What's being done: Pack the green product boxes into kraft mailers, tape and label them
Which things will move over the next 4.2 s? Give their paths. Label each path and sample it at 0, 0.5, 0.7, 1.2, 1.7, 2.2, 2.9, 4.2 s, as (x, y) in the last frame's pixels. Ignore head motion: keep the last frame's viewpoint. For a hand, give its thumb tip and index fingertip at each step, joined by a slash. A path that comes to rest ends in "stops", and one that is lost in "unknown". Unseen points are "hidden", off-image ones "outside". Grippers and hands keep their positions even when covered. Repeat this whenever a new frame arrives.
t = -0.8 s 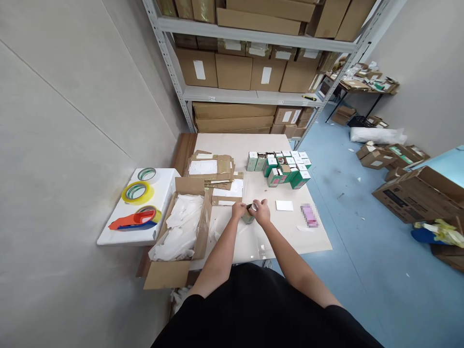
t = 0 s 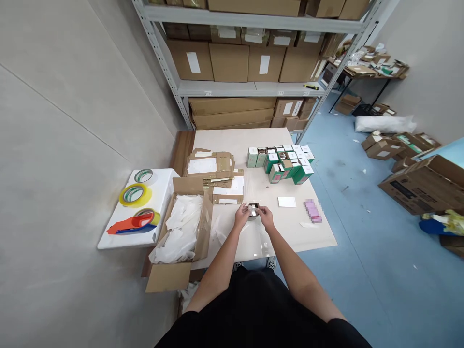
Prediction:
orange and blue tape dispenser: (135, 222) (135, 222) (135, 222) (135, 222) (135, 230) (177, 198) (288, 202) (301, 232)
left hand: (251, 209)/(247, 203) (250, 208)/(246, 201) (248, 204)/(245, 197) (205, 198)/(200, 190) (105, 265)/(104, 257) (132, 233)/(132, 226) (250, 185)/(248, 179) (226, 185)/(221, 178)
right hand: (258, 209)/(257, 209) (257, 215)/(256, 208) (258, 210)/(258, 203) (224, 201)/(222, 191) (144, 234)/(143, 227) (182, 206)/(182, 203) (285, 209)/(284, 207) (251, 187)/(249, 177)

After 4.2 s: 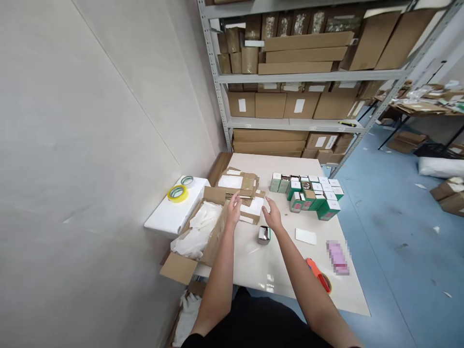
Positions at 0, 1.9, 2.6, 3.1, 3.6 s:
kraft mailer box with white label: (237, 181) (240, 166) (277, 191) (288, 225) (282, 247)
left hand: (241, 198)/(240, 192) (225, 168)/(224, 168) (255, 189)/(253, 183) (265, 226)/(262, 216) (267, 260)/(262, 252)

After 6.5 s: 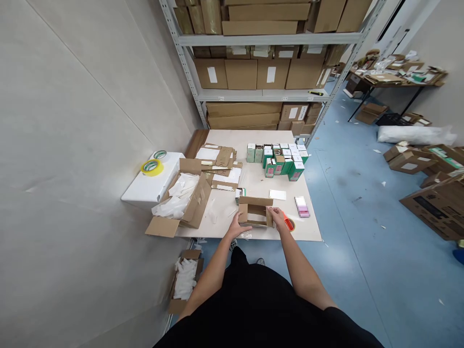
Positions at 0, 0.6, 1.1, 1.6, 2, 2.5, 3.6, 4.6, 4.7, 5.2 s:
orange and blue tape dispenser: (288, 223) (288, 223) (288, 223) (288, 223) (288, 223) (282, 217) (284, 206) (260, 215) (260, 215) (256, 214)
left hand: (250, 226)/(243, 213) (244, 217)/(241, 210) (245, 215)/(242, 208) (247, 221)/(243, 210) (247, 220)/(244, 211) (249, 220)/(243, 210) (247, 222)/(244, 210) (245, 213)/(243, 201) (247, 212)/(245, 201) (243, 205)/(245, 204)
right hand: (268, 208)/(270, 212) (269, 217)/(269, 206) (262, 221)/(263, 211) (261, 223)/(262, 212) (264, 221)/(267, 208) (285, 212)/(286, 204) (283, 213)/(282, 212) (259, 221)/(261, 220) (259, 221)/(261, 220) (259, 221)/(257, 217)

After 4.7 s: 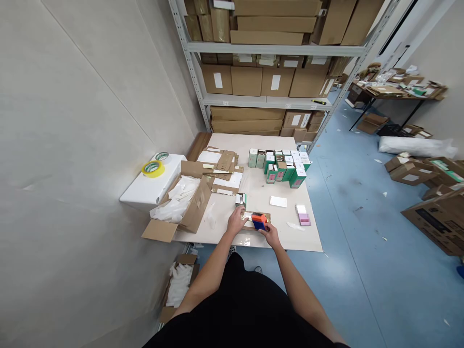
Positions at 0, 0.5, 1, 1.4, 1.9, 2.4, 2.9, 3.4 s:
orange and blue tape dispenser: (260, 222) (257, 222) (254, 220) (251, 220) (252, 219) (252, 219) (253, 218) (290, 222)
left hand: (247, 219)/(246, 208) (243, 211)/(246, 211) (234, 214)/(236, 215) (234, 218)/(235, 218) (238, 222)/(234, 216) (243, 230)/(243, 211) stops
right hand: (259, 229)/(261, 228) (259, 229)/(258, 224) (257, 219)/(259, 218) (253, 218)/(257, 218) (251, 218)/(257, 218) (252, 217)/(257, 217) (252, 216)/(258, 216) (287, 220)/(293, 221)

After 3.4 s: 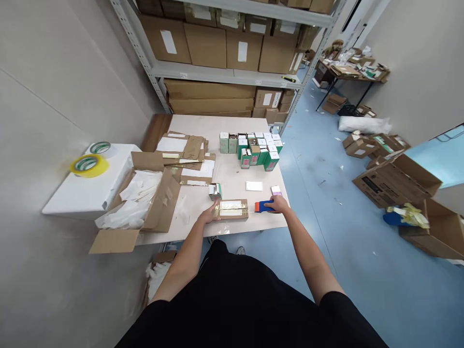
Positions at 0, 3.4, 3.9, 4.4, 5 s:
kraft mailer box with white label: (233, 209) (244, 204) (243, 208) stops
left hand: (220, 220)/(216, 202) (232, 216)/(226, 203) (231, 208)/(229, 201) (233, 219)/(231, 209) (231, 219)/(233, 219)

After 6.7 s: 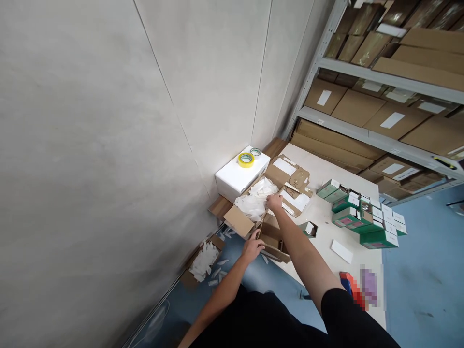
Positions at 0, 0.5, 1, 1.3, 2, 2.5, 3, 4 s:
green product box: (309, 229) (309, 229) (309, 229) (309, 229) (309, 229) (302, 224) (298, 222) (335, 260)
kraft mailer box with white label: (273, 239) (277, 234) (300, 246) (323, 258) (335, 267) stops
white foam padding piece: (267, 200) (272, 194) (309, 225) (318, 252) (326, 264) stops
left hand: (263, 247)/(266, 247) (266, 245)/(268, 243) (285, 252)/(287, 250) (307, 264)/(308, 264) (312, 256)/(315, 247) (305, 221)/(302, 211) (297, 218)/(297, 207) (328, 247)/(321, 236)
right hand: (269, 201)/(267, 201) (277, 196)/(274, 195) (315, 230)/(310, 227) (324, 266)/(322, 257) (338, 248)/(334, 240) (311, 226)/(305, 220) (302, 227)/(299, 224) (356, 272)/(360, 272)

